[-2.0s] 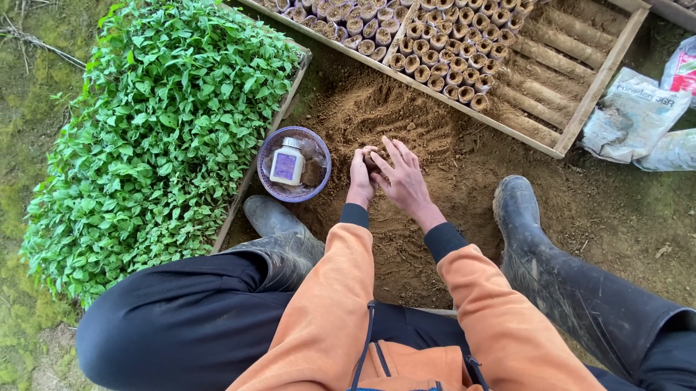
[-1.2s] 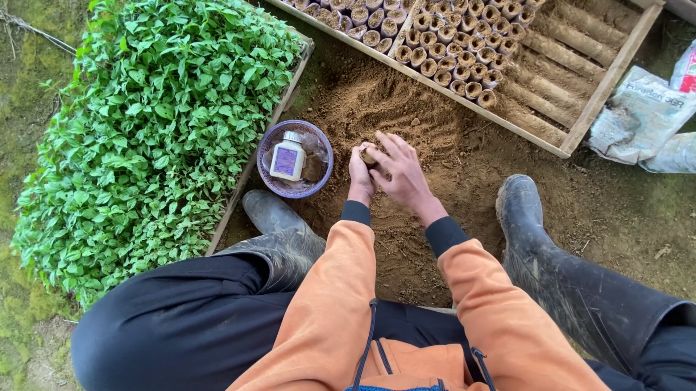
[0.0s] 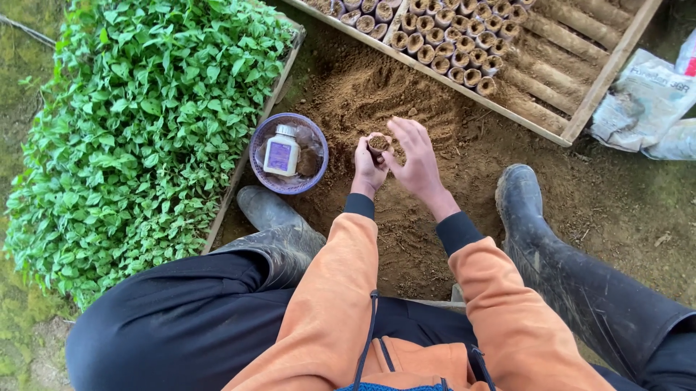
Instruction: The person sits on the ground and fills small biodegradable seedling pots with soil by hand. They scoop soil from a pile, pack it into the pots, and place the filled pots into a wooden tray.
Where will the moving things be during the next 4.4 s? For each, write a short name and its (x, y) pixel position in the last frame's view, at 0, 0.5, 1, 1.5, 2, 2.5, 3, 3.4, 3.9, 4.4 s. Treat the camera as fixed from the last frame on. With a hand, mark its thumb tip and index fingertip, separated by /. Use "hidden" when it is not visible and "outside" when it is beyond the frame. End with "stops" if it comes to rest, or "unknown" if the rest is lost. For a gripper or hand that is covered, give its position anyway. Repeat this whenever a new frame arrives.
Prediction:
small soil-filled seedling pot: (377, 146) (377, 150) (377, 146) (376, 149) (370, 160) (365, 154) (367, 160) (374, 162) (483, 28) outside
left hand: (368, 133)/(378, 136) (370, 137)/(379, 140) (368, 139)/(380, 141) (368, 140)/(378, 144) (361, 148)/(369, 155) (349, 149)/(368, 152) (350, 149)/(374, 142) (352, 141)/(379, 139) (418, 185)/(395, 151) (422, 192)/(394, 162)
right hand: (381, 150)/(387, 121) (377, 162)/(375, 138) (377, 164)/(368, 143) (376, 166)/(372, 143) (372, 173)/(368, 148) (367, 173)/(361, 155) (366, 170)/(367, 153) (377, 169)/(372, 141) (477, 41)/(472, 25) outside

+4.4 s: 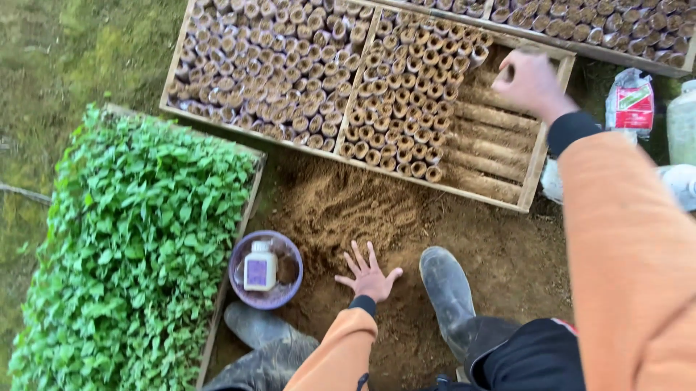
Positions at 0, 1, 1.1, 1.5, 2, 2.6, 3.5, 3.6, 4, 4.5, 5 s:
small soil-filled seedling pot: (508, 74) (473, 80) (474, 79) (472, 79) (472, 82) (483, 85) hidden hidden hidden hidden hidden
left hand: (400, 270)/(368, 243) (399, 275)/(364, 253) (400, 275)/(364, 252) (401, 274)/(366, 252) (402, 273)/(367, 253) (405, 276)/(373, 251) (373, 268)/(350, 250) (380, 270)/(352, 264) (376, 257)/(360, 253) (361, 258)/(355, 245) (360, 265)/(354, 255)
right hand: (510, 79)/(504, 74) (468, 91)/(479, 70) (467, 90)/(479, 72) (466, 89)/(470, 81) (466, 86)/(467, 83) (478, 165)/(476, 153) (396, 244)/(386, 231) (388, 240)/(378, 229) (339, 233)/(334, 227) (295, 242)/(301, 240) (304, 241)/(311, 239)

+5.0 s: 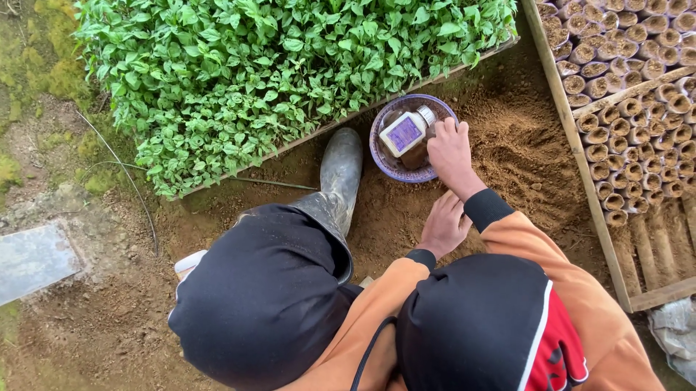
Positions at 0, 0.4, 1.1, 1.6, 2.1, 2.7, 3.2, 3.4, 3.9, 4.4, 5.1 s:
small translucent seedling bag: (432, 133) (431, 142) (521, 219) (536, 227) (532, 221) (532, 226) (535, 229) (538, 229) (529, 222) (542, 221) (552, 218)
left hand: (470, 211)/(471, 199) (473, 209)/(475, 197) (514, 212)/(517, 208) (533, 220)/(529, 222) (528, 213)/(530, 202) (525, 229)/(548, 173) (528, 227)/(563, 166) (538, 233)/(575, 171) (525, 222)/(551, 167) (533, 217)/(529, 221) (533, 201)/(537, 189)
right hand: (434, 140)/(440, 145) (443, 142)/(447, 144) (523, 230)/(524, 226) (541, 231)/(537, 229) (540, 232)/(541, 228) (541, 240)/(553, 219) (548, 234)/(555, 230) (533, 234)/(544, 216) (538, 227)/(539, 225) (556, 224)/(562, 211) (563, 224)/(559, 221)

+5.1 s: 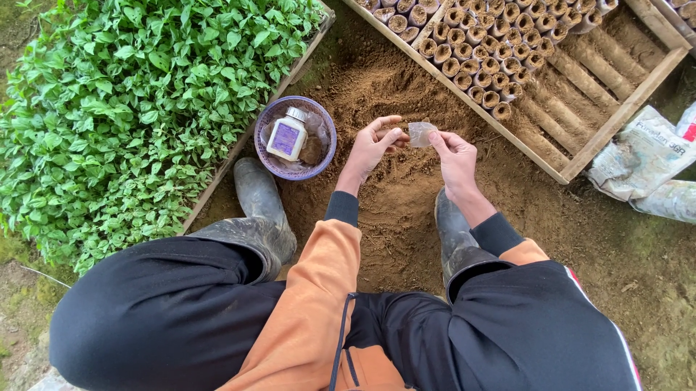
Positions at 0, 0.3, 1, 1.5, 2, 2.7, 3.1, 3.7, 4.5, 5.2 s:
small translucent seedling bag: (421, 135) (413, 140) (414, 142) (413, 143) (409, 145) (359, 96) (383, 130) (378, 151) (368, 155) (366, 153)
left hand: (398, 130)/(399, 118) (405, 138)/(399, 116) (414, 142)/(401, 117) (404, 137)/(396, 119) (408, 137)/(385, 110) (336, 82)/(309, 63) (386, 135)/(379, 100) (386, 165)/(386, 163) (379, 172)/(377, 172) (376, 180)/(377, 176)
right hand: (430, 134)/(429, 133) (419, 141)/(418, 139) (417, 141)/(411, 141) (426, 140)/(408, 140) (403, 168)/(404, 147) (361, 156)/(354, 136) (388, 143)/(382, 130) (401, 152)/(387, 124) (381, 159)/(367, 140) (393, 123)/(394, 126)

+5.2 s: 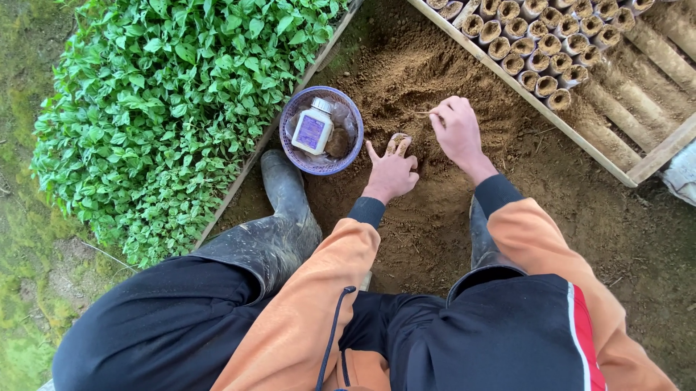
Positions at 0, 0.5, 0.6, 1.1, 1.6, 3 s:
left hand: (408, 175)/(410, 170) (409, 172)/(411, 167) (413, 167)/(410, 163) (407, 171)/(408, 166) (412, 168)/(411, 156) (409, 166)/(403, 159)
right hand: (431, 112)/(432, 115) (425, 138)/(423, 112) (421, 161)/(418, 123) (422, 130)/(415, 127) (421, 140)/(405, 132) (418, 146)/(409, 130)

